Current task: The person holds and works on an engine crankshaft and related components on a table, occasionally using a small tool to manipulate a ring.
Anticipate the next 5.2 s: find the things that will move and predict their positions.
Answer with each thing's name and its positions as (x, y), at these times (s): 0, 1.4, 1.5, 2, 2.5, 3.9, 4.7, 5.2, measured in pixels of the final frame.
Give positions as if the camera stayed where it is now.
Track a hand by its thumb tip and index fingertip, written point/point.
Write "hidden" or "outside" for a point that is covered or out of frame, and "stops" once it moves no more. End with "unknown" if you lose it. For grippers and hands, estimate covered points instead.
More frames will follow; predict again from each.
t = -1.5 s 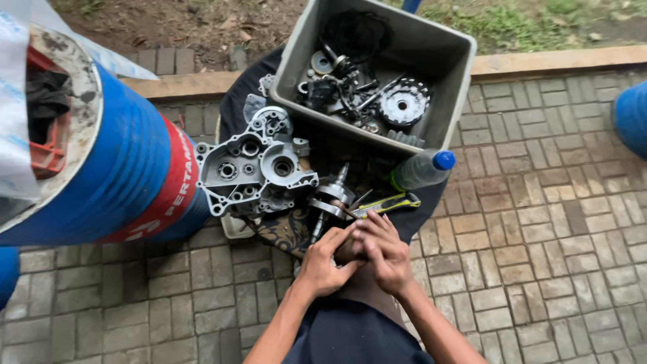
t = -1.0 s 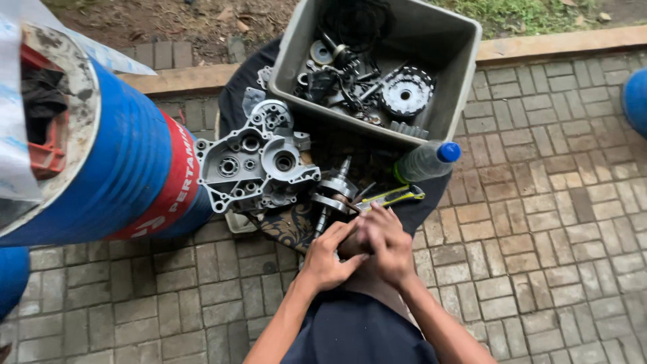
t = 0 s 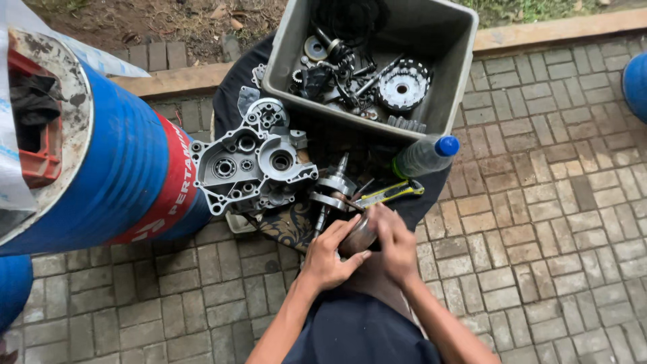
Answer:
folded reddish sandpaper: hidden hidden hidden hidden hidden hidden (391, 230) (388, 247)
left hand: (367, 254)/(362, 215) (363, 255)/(364, 215) (368, 253)/(362, 216) (367, 253)/(361, 215) (371, 252)/(362, 215) (370, 253)/(362, 216) (372, 250)/(358, 215) (381, 231)/(347, 220)
right hand: (381, 221)/(372, 215) (374, 247)/(363, 237) (388, 222)/(376, 213) (393, 246)/(373, 234) (395, 236)/(374, 225) (393, 218)/(377, 209) (395, 222)/(387, 238) (381, 224)/(381, 232)

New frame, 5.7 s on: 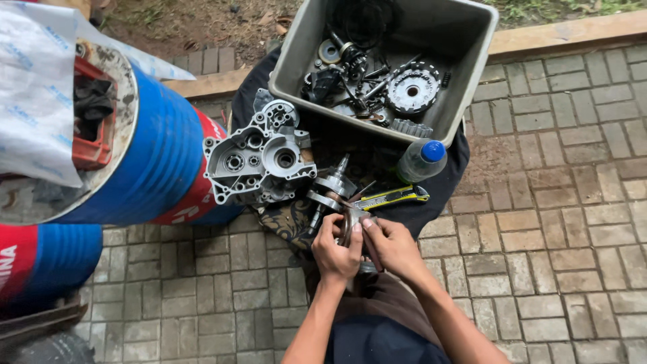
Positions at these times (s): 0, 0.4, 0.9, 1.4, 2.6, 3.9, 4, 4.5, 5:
folded reddish sandpaper: (371, 246) (373, 238) (368, 242) (366, 225) hidden hidden hidden hidden hidden
right hand: (367, 221)/(369, 243) (368, 215)/(373, 239) (367, 212)/(370, 238) (363, 201)/(366, 221) (362, 202)/(366, 218) (366, 197)/(373, 209) (365, 183)/(372, 196) (363, 196)/(371, 208) (366, 183)/(372, 195)

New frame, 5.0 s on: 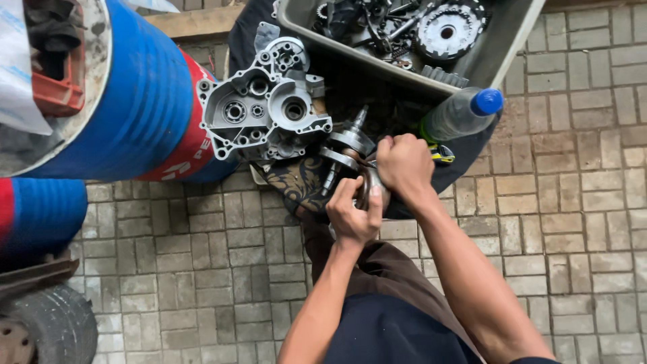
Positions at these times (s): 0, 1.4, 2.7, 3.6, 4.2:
folded reddish sandpaper: hidden (398, 191) (383, 199) (377, 203) (376, 208)
left hand: (374, 186)/(365, 183) (370, 185)/(362, 181) (369, 187)/(362, 182) (358, 182)/(361, 180) (354, 184)/(359, 179)
right hand: (387, 140)/(390, 154) (403, 165)/(401, 182) (385, 173)/(395, 189) (379, 182)/(386, 194) (377, 187)/(387, 201)

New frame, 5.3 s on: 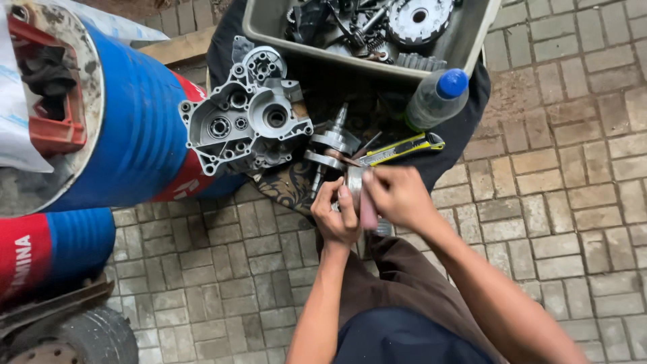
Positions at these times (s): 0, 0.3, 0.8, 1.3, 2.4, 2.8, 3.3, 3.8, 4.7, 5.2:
folded reddish sandpaper: (368, 205) (367, 212) (365, 190) (367, 186) (365, 195) (408, 195) (394, 248) (397, 225) (407, 214) (393, 194)
left hand: (340, 187)/(345, 181) (339, 187)/(346, 181) (339, 187)/(347, 182) (338, 184)/(347, 187) (338, 180)/(347, 186) (336, 183)/(346, 185) (337, 185)/(343, 184) (342, 185)/(346, 182) (344, 208)/(350, 183) (343, 203)/(349, 181)
right hand: (365, 180)/(377, 194) (365, 188)/(377, 202) (363, 164)/(376, 178) (361, 165)/(377, 178) (363, 172)/(375, 186) (417, 171)/(416, 190) (380, 221)/(359, 192) (384, 203)/(367, 170) (401, 191)/(389, 187) (374, 185)/(372, 182)

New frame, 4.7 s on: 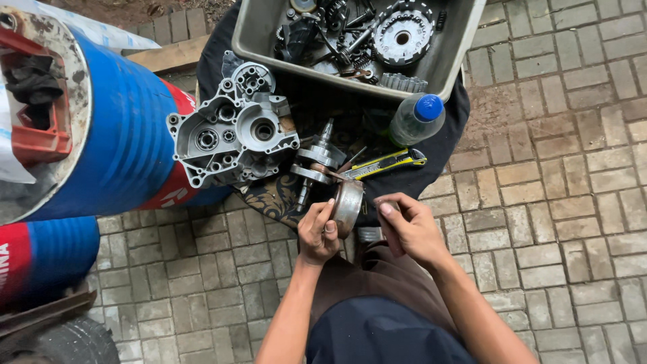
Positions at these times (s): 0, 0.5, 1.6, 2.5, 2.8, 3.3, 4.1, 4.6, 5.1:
folded reddish sandpaper: (390, 229) (376, 209) hidden hidden hidden hidden hidden hidden hidden
left hand: (329, 222)/(335, 198) (328, 218)/(334, 195) (362, 227)/(343, 186) stops
right hand: (384, 206)/(373, 201) (358, 200)/(356, 197) (361, 192)/(372, 200) (353, 200)/(366, 213) (352, 208)/(363, 219) (351, 183)/(369, 200) (352, 191)/(368, 208) (347, 202)/(369, 219) (343, 197)/(357, 209)

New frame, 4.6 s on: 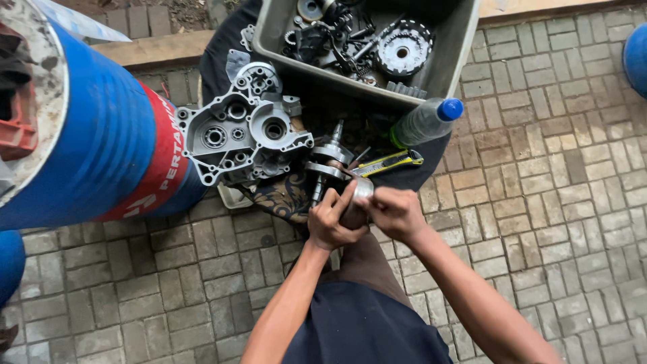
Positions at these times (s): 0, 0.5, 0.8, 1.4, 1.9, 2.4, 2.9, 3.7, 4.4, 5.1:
right hand: (362, 198)/(384, 212) (360, 193)/(374, 204) (357, 204)/(373, 211) (357, 185)/(373, 190) (358, 203)/(365, 207) (354, 202)/(361, 208) (352, 199)/(366, 203) (351, 193)/(368, 202) (349, 186)/(366, 197) (357, 176)/(375, 186)

